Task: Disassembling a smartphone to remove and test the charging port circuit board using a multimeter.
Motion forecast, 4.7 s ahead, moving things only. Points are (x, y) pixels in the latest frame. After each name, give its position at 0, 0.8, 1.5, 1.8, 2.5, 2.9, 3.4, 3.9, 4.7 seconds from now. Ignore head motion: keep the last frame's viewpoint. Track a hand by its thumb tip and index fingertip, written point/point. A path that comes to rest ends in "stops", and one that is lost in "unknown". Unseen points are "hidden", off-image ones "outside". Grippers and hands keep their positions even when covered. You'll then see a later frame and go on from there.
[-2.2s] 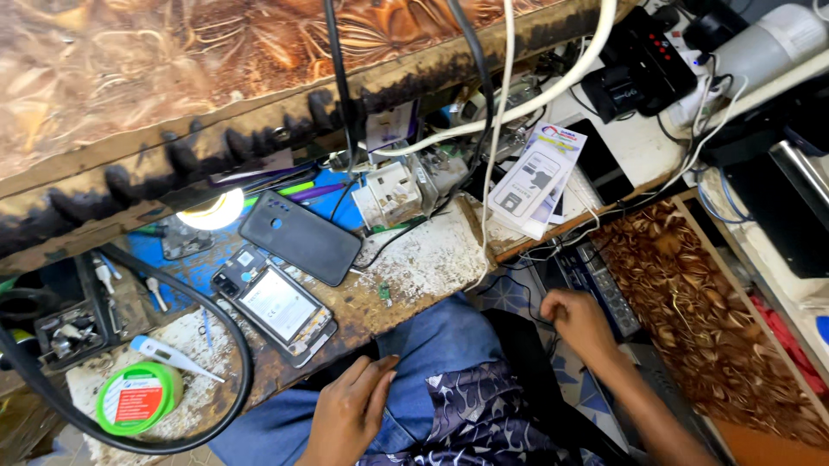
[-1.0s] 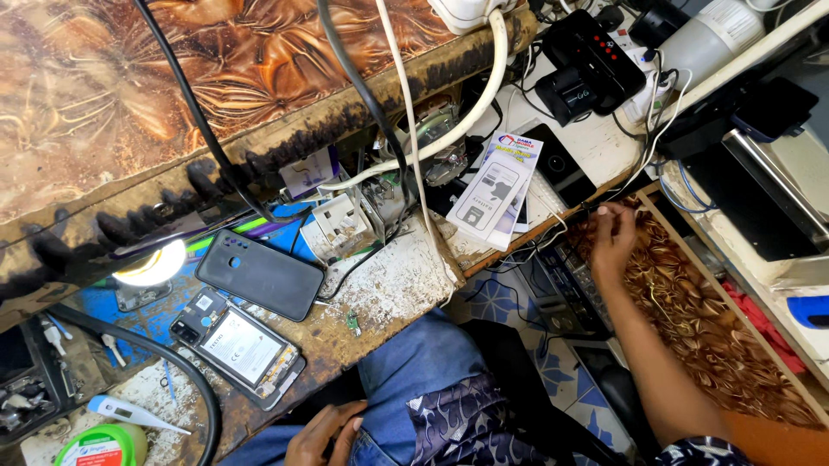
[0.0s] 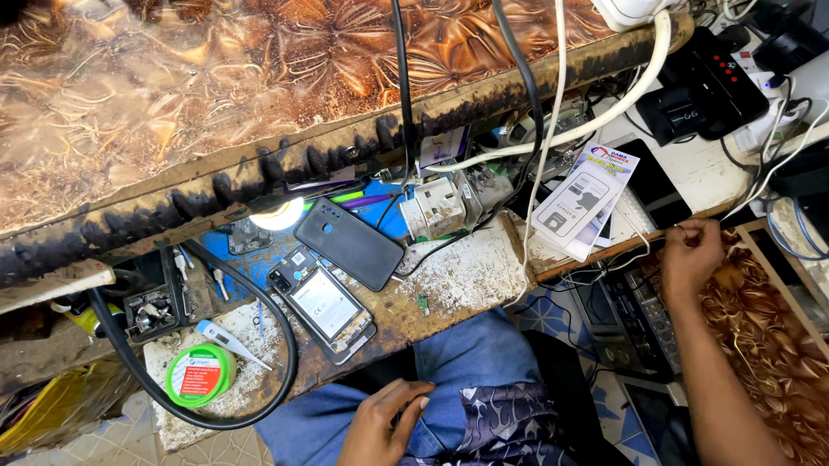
small green charging port circuit board: (422, 303) (419, 317) (416, 330) (418, 329) hidden hidden hidden (419, 321) (419, 331)
black charging cable: (674, 229) (555, 282) (438, 334) (437, 331) (434, 334) (431, 337) (429, 337) (428, 331) (435, 338)
left hand: (428, 402)/(435, 392) (423, 323)/(415, 299) (419, 341)/(415, 323) (417, 341)/(412, 329) (413, 351)/(416, 320) (410, 349)/(416, 323) (413, 350)/(417, 322) (407, 342)/(405, 316) (405, 351)/(405, 355)
right hand: (682, 236)/(683, 226) (521, 378)/(504, 378) (437, 342)/(434, 334) (437, 339)/(436, 333) (430, 341)/(432, 338) (427, 344)/(428, 342) (424, 343)/(429, 339) (423, 341)/(428, 337) (430, 350)/(428, 345)

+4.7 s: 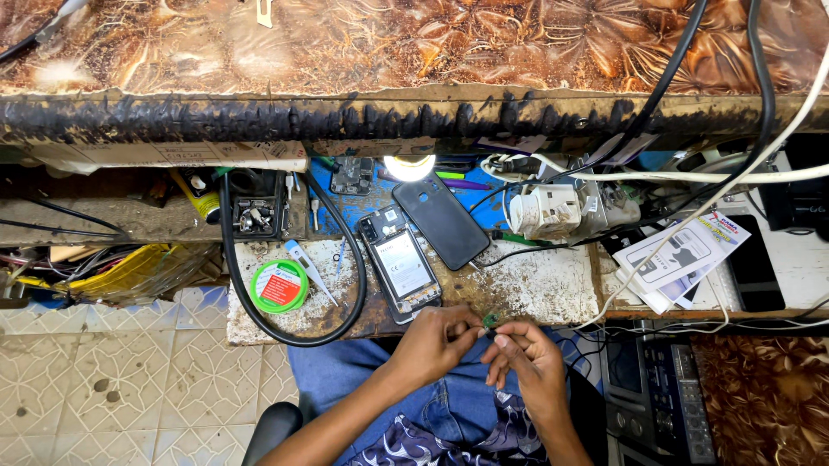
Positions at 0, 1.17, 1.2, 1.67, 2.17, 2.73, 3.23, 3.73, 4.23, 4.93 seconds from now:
small green charging port circuit board: (490, 320) (487, 317) (487, 317) (478, 311) (469, 298) (467, 302) hidden hidden hidden hidden
black charging cable: (495, 333) (503, 321) (503, 321) (489, 311) (485, 298) (481, 299) hidden hidden hidden hidden
small dark metal block: (158, 190) (158, 190) (158, 190) (158, 190) (158, 190) (158, 190) (223, 217) (300, 248) (394, 287) (503, 301)
left hand: (481, 332)/(480, 335) (475, 320)/(473, 336) (475, 320)/(472, 336) (476, 326)/(474, 307) (470, 334)/(468, 298) (466, 323)/(470, 298) (486, 332)/(488, 300) (458, 321)/(468, 307) (452, 330)/(455, 320) (460, 318)/(465, 297)
right hand: (500, 340)/(496, 335) (504, 334)/(511, 323) (504, 334)/(512, 321) (489, 314)/(492, 310) (480, 298)/(481, 292) (276, 389)/(278, 373) (186, 236)/(146, 224) (143, 206)/(128, 199) (381, 306)/(385, 277) (475, 323)/(506, 276)

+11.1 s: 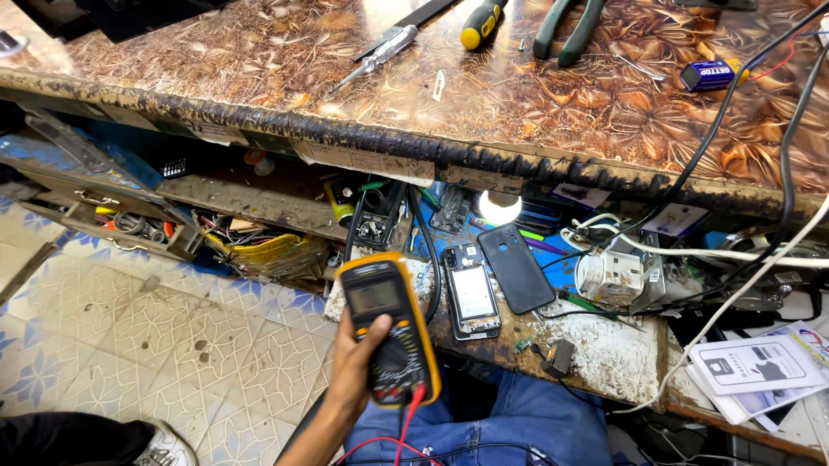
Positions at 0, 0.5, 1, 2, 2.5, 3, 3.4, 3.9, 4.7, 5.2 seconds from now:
yellow and black digital multimeter: (387, 330) (429, 281) (430, 278) (425, 276) (431, 278) stops
red and grey multimeter probe: hidden hidden (537, 420) (473, 305) (475, 309) (488, 315) (554, 406) (558, 424) (608, 443) (524, 420)
left hand: (387, 321)/(377, 298) (414, 271)/(410, 259) (413, 280)/(384, 253) (441, 303)/(419, 307) (442, 318)/(434, 305) (442, 311)/(439, 297) (499, 419)/(529, 419) (514, 448)/(513, 449) (506, 382)/(513, 373) (512, 409)/(507, 388)

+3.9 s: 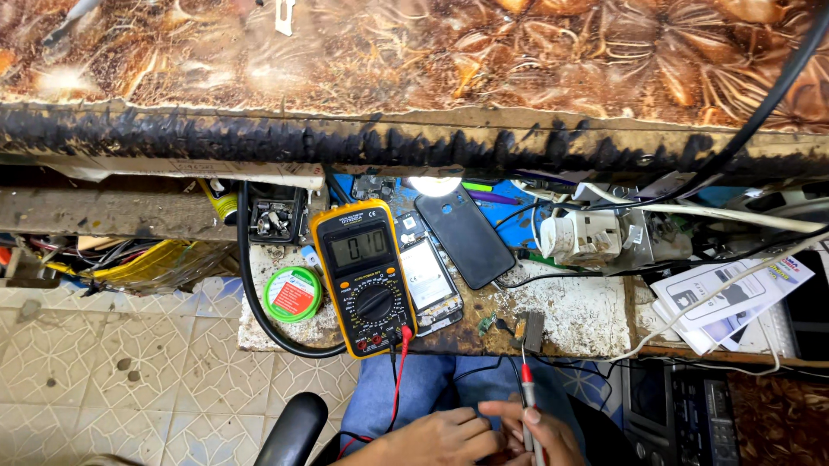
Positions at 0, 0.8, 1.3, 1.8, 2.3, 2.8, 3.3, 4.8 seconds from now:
red and grey multimeter probe: (530, 399) (590, 430) (497, 423) (474, 392) (582, 329) (559, 316) (530, 313) (513, 319)
black and grey multimeter probe: hidden (480, 383) (470, 372) (431, 383) stops
left hand: (489, 449)/(488, 446) (472, 398)/(478, 381) (483, 431)/(473, 404) (452, 369)/(449, 360) (456, 362)/(464, 336) (458, 357)/(462, 338) stops
right hand: (530, 408)/(483, 410) (554, 407)/(554, 380) (491, 409)/(478, 382) (491, 408)/(471, 370) (564, 331)/(550, 295) (546, 313)/(520, 295) (499, 321)/(490, 313) (488, 327)/(479, 319)

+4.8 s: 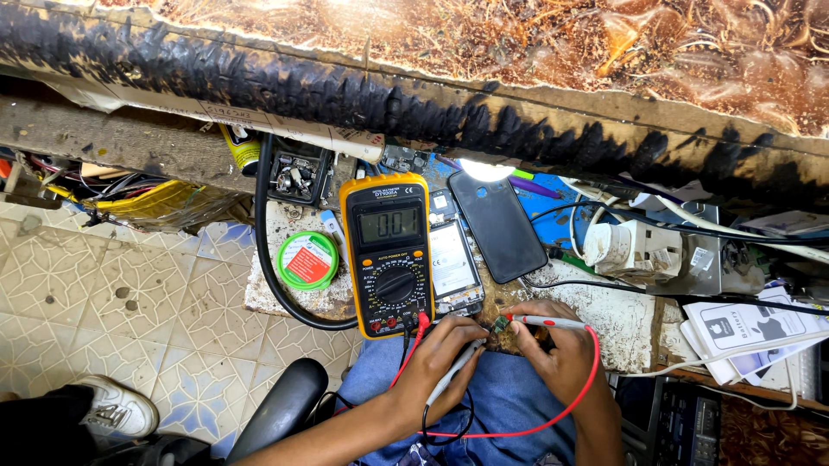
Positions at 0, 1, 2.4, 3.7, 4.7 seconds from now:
red and grey multimeter probe: (547, 321) (547, 321) (547, 321) (572, 405) hidden
black and grey multimeter probe: (452, 371) (452, 372) (452, 372) (470, 434) (435, 463)
left hand: (482, 351)/(490, 335) (483, 352)/(490, 338) (482, 353)/(490, 338) (495, 420)/(503, 402) (381, 243)/(346, 202)
right hand: (518, 325)/(508, 314) (518, 326)/(508, 316) (519, 326)/(510, 316) (529, 373)/(512, 369) (466, 448)/(452, 444)

